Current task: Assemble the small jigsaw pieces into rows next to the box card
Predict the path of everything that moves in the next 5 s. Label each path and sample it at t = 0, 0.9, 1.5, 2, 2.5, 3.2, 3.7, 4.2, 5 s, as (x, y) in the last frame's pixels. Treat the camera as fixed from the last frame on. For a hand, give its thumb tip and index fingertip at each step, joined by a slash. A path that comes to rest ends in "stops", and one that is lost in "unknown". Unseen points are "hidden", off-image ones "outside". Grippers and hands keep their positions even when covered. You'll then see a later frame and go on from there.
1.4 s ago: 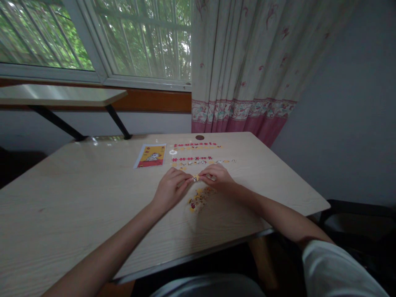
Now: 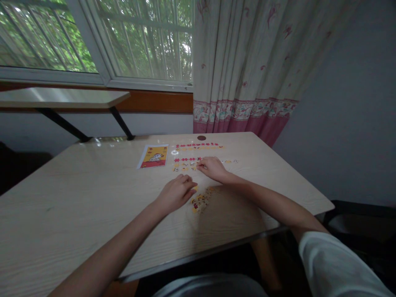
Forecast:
yellow jigsaw piece: hidden (196, 190) (196, 188) (196, 181) (207, 163) (204, 167) (199, 168) stops
yellow jigsaw piece: hidden hidden hidden hidden hidden hidden (196, 199) (194, 181) (209, 163)
left hand: (194, 190)/(197, 186) (194, 191)/(193, 188) (193, 188)/(194, 189) (194, 181)/(193, 181) (196, 192)/(197, 195) (197, 202)/(197, 201) (197, 198)/(196, 201) (187, 185)/(185, 188) (191, 192)/(193, 193)
right hand: (199, 168)/(198, 169) (199, 191)/(199, 187) (199, 191)/(197, 186) (199, 181)/(198, 180) (211, 164)/(209, 163) (205, 168)/(204, 167) (204, 169)/(201, 168) (199, 183)/(199, 181) (213, 165)/(212, 164)

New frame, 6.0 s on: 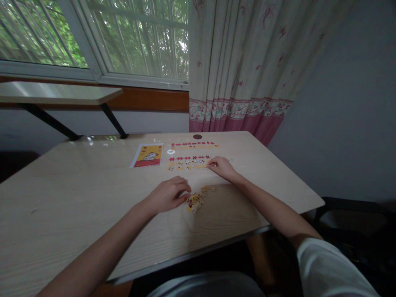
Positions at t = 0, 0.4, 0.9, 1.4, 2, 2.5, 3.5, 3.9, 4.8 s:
yellow jigsaw piece with a red spot: hidden hidden (196, 190) (193, 182) (193, 181) (207, 163) (209, 167) (209, 167) hidden
yellow and white jigsaw piece: hidden hidden hidden hidden hidden hidden hidden (206, 187) (191, 185)
left hand: (188, 194)/(190, 195) (189, 193)/(191, 194) (193, 190)/(194, 194) (191, 184)/(191, 187) (190, 184)/(189, 187) (190, 184)/(191, 185) (188, 185)/(190, 186) stops
right hand: (208, 166)/(208, 166) (205, 186)/(201, 182) (199, 187)/(201, 186) (200, 184)/(199, 181) (199, 183)/(199, 180) (214, 163)/(212, 162) (212, 178)/(210, 175) (206, 188)/(206, 185) (195, 188)/(193, 188)

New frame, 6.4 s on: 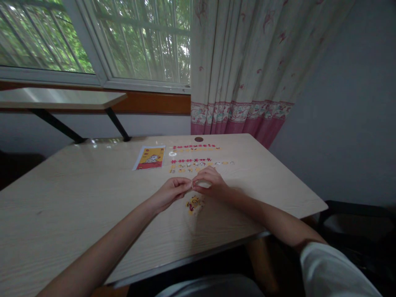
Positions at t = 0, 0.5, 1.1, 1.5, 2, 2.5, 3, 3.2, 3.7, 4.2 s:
yellow and white jigsaw piece: (192, 184) (193, 181) (194, 179) (186, 172) (173, 154) stops
left hand: (193, 185)/(192, 190) (191, 181)/(189, 184) (190, 183)/(191, 178) (183, 174)/(183, 170) (172, 157)/(171, 156) (171, 156)/(171, 155) (172, 156)/(173, 155) (173, 155)/(174, 155) (173, 153)/(172, 153) (171, 159)/(172, 159)
right hand: (193, 189)/(194, 183) (194, 185)/(194, 178) (195, 183)/(195, 177) (206, 174)/(204, 173) (208, 175)/(206, 174) (208, 174)/(206, 174) (208, 174)/(207, 175) (209, 174)/(207, 175) (209, 174)/(207, 174) (216, 193)/(214, 189)

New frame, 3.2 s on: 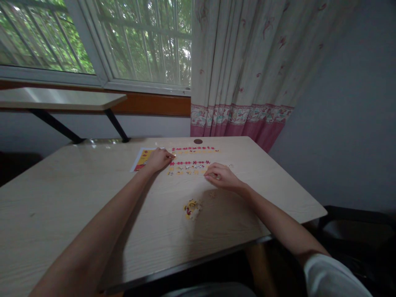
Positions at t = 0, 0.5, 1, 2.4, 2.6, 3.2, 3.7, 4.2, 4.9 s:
yellow jigsaw piece: hidden hidden (213, 192) (198, 181) (211, 165) (220, 169) (218, 172) stops
left hand: (172, 157)/(173, 156) (172, 155)/(171, 155) (170, 161)/(171, 161) (194, 183)/(194, 188) (198, 198)/(193, 201) (198, 215)/(200, 213) (196, 203)/(199, 206) (192, 183)/(194, 185) (195, 178)/(195, 179)
right hand: (208, 177)/(205, 178) (208, 177)/(206, 177) (215, 197)/(212, 192) (203, 181)/(202, 181) (215, 168)/(213, 167) (223, 168)/(223, 169) (222, 169)/(221, 170) (197, 191)/(195, 192) (197, 189)/(198, 188)

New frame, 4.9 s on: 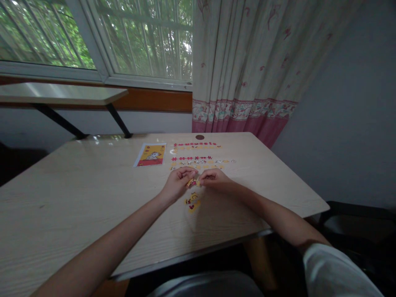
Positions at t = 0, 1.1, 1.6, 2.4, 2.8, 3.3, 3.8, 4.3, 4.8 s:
yellow and red jigsaw piece: (197, 181) (199, 175) (206, 157) (184, 150) stops
yellow patterned jigsaw piece: hidden hidden hidden hidden hidden (189, 172) (195, 179) (217, 158) (229, 164)
left hand: (197, 173)/(197, 174) (196, 175)/(196, 177) (192, 190)/(195, 186) (192, 188)/(194, 188) (191, 185)/(191, 189) (189, 171)/(190, 173) (195, 177)/(195, 181) (191, 187)/(192, 188) (192, 198)/(191, 196)
right hand: (199, 184)/(200, 183) (202, 177)/(199, 171) (208, 160)/(206, 154) (185, 151)/(186, 150) (186, 151)/(186, 150) (197, 172)/(197, 170) (198, 178)/(197, 177) (222, 158)/(221, 158) (233, 163)/(232, 164)

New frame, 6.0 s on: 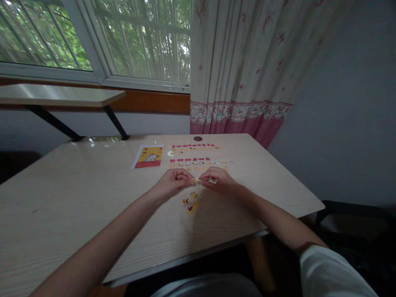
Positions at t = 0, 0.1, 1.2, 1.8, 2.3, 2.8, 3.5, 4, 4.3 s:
yellow jigsaw piece with dark lines: (196, 181) (197, 182) (207, 168) (196, 155) (188, 151) stops
yellow-orange jigsaw piece: hidden hidden hidden hidden hidden hidden (197, 196) (200, 190) (199, 184)
left hand: (195, 182)/(192, 182) (195, 183)/(192, 182) (192, 192)/(191, 195) (192, 194)/(192, 196) (193, 193)/(193, 197) (193, 194)/(193, 197) (191, 198)/(193, 197) (198, 191)/(198, 196) (197, 185)/(195, 189)
right hand: (202, 183)/(201, 180) (201, 183)/(200, 181) (212, 169)/(210, 168) (200, 156)/(199, 156) (192, 152)/(192, 151) (195, 151)/(194, 151) (203, 198)/(199, 193) (203, 190)/(202, 191) (204, 185)/(203, 182)

